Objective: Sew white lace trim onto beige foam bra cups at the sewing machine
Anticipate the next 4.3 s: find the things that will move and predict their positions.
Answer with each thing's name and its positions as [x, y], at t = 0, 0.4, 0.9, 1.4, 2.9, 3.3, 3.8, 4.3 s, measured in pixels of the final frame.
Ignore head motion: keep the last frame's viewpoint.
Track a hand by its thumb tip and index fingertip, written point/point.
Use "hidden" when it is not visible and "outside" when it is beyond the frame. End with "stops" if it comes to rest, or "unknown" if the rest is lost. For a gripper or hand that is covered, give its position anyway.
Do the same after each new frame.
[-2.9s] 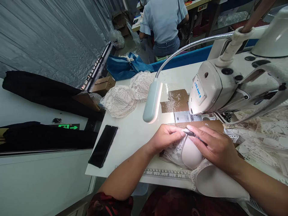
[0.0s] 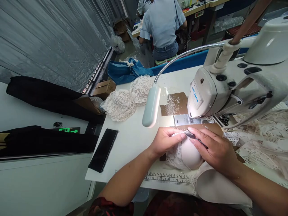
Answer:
black thread snips: [194, 137] [194, 137] [195, 147] [191, 137] [196, 128] [190, 134] [192, 131] [209, 140]
lace-covered beige bra cup: [185, 154] [185, 154] [183, 152] [184, 155] [183, 154] [183, 153] [182, 150] [185, 140]
left hand: [187, 135]/[188, 136] [187, 135]/[187, 137] [185, 133]/[184, 137] [185, 135]/[185, 136] [184, 129]/[182, 132] [183, 129]/[182, 131] [175, 123]/[175, 120] [178, 147]/[186, 145]
right hand: [193, 138]/[189, 128] [193, 138]/[189, 127] [193, 146]/[186, 136] [192, 139]/[186, 130] [194, 134]/[191, 126] [187, 136]/[185, 132] [189, 134]/[187, 130] [201, 140]/[209, 148]

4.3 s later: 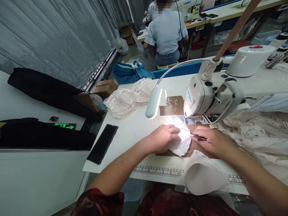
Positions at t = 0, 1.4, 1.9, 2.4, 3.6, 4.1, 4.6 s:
black thread snips: [200, 137] [194, 140] [193, 139] [193, 139] [196, 136] [192, 139] [196, 138]
lace-covered beige bra cup: [180, 137] [178, 130] [177, 128] [176, 123] [169, 134] [174, 151] [177, 149]
left hand: [173, 143]/[181, 142] [180, 128]/[185, 124] [185, 131]/[188, 125] [182, 129]/[187, 125] [166, 128]/[167, 127] [179, 144]/[170, 141] [176, 138]/[175, 136]
right hand: [193, 137]/[200, 144] [192, 136]/[187, 129] [191, 136]/[187, 130] [189, 136]/[187, 132] [192, 136]/[189, 134] [181, 141]/[180, 135] [187, 139]/[186, 138]

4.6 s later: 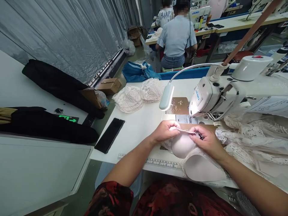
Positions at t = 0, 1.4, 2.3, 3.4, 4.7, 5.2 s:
black thread snips: [199, 135] [197, 127] hidden [195, 136] [202, 138] [178, 129]
lace-covered beige bra cup: [181, 144] [181, 149] [179, 152] [183, 133] [178, 121] [170, 132]
lace-covered beige bra cup: [203, 166] [203, 166] [203, 166] [203, 166] [203, 166] [168, 139]
left hand: [180, 133]/[180, 132] [189, 139]/[187, 139] [190, 141]/[188, 142] [183, 133]/[189, 125] [181, 126]/[187, 119] [165, 132]/[169, 125]
right hand: [191, 135]/[190, 135] [195, 128]/[192, 130] [190, 134]/[189, 133] [197, 135]/[189, 126] [195, 138]/[194, 133] unknown

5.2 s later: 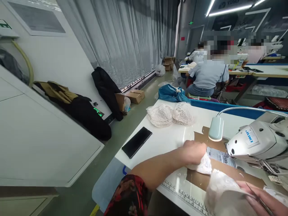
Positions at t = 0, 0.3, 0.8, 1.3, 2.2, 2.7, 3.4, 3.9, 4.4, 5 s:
black thread snips: [221, 162] [201, 150] [196, 137] outside hidden hidden outside [230, 202] outside outside
lace-covered beige bra cup: [202, 162] [163, 137] [158, 113] [165, 114] stops
lace-covered beige bra cup: [202, 170] [184, 147] [186, 113] stops
lace-covered beige bra cup: hidden hidden hidden hidden hidden hidden [216, 166] [209, 166] [207, 169] [210, 174]
lace-covered beige bra cup: hidden hidden hidden hidden outside outside outside outside [167, 166] [167, 145]
left hand: [197, 160]/[201, 154] [170, 138]/[169, 137] [167, 122]/[166, 110] outside outside outside [223, 204]/[217, 188] [221, 215]/[220, 195] [183, 155]/[181, 151] [180, 172]/[179, 158]

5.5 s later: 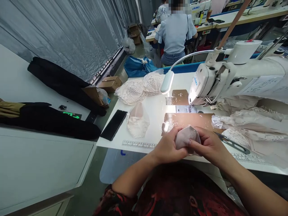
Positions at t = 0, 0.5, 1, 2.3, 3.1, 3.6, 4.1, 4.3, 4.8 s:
lace-covered beige bra cup: [187, 139] [201, 152] [204, 164] [191, 136] [188, 148] [187, 150] [188, 150] [188, 148] [178, 133]
left hand: [188, 149]/[187, 129] [178, 143]/[180, 150] [189, 166]/[193, 151] [192, 151]/[191, 144] [186, 152]/[186, 146] [186, 145]/[185, 147] [188, 140]/[187, 146] [191, 144]/[189, 141] [173, 120]/[168, 126]
right hand: [185, 140]/[187, 141] [222, 152]/[225, 150] [195, 162]/[197, 159] unknown

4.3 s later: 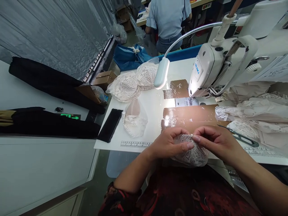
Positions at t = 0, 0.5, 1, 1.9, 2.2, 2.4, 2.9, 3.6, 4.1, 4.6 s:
lace-covered beige bra cup: [191, 151] [178, 135] [176, 107] [179, 110] [178, 108] [178, 106] [176, 103] [156, 113] stops
lace-covered beige bra cup: [135, 119] [135, 119] [135, 119] [135, 119] [135, 119] [135, 119] [135, 119] [134, 121] [187, 144] [204, 135]
left hand: [193, 145]/[192, 141] [171, 120]/[167, 125] [196, 113]/[194, 116] [188, 109]/[190, 109] [187, 108]/[190, 106] [187, 107]/[189, 104] [185, 105]/[187, 100] [121, 113]/[124, 114] [170, 122]/[175, 120] [176, 145]/[175, 117]
right hand: [193, 138]/[196, 143] [196, 127]/[193, 127] [206, 111]/[197, 110] [202, 111]/[191, 107] [202, 111]/[191, 106] [202, 112]/[190, 107] [201, 113]/[190, 109] [199, 115]/[190, 111] [191, 133]/[179, 128] [208, 157]/[200, 154]

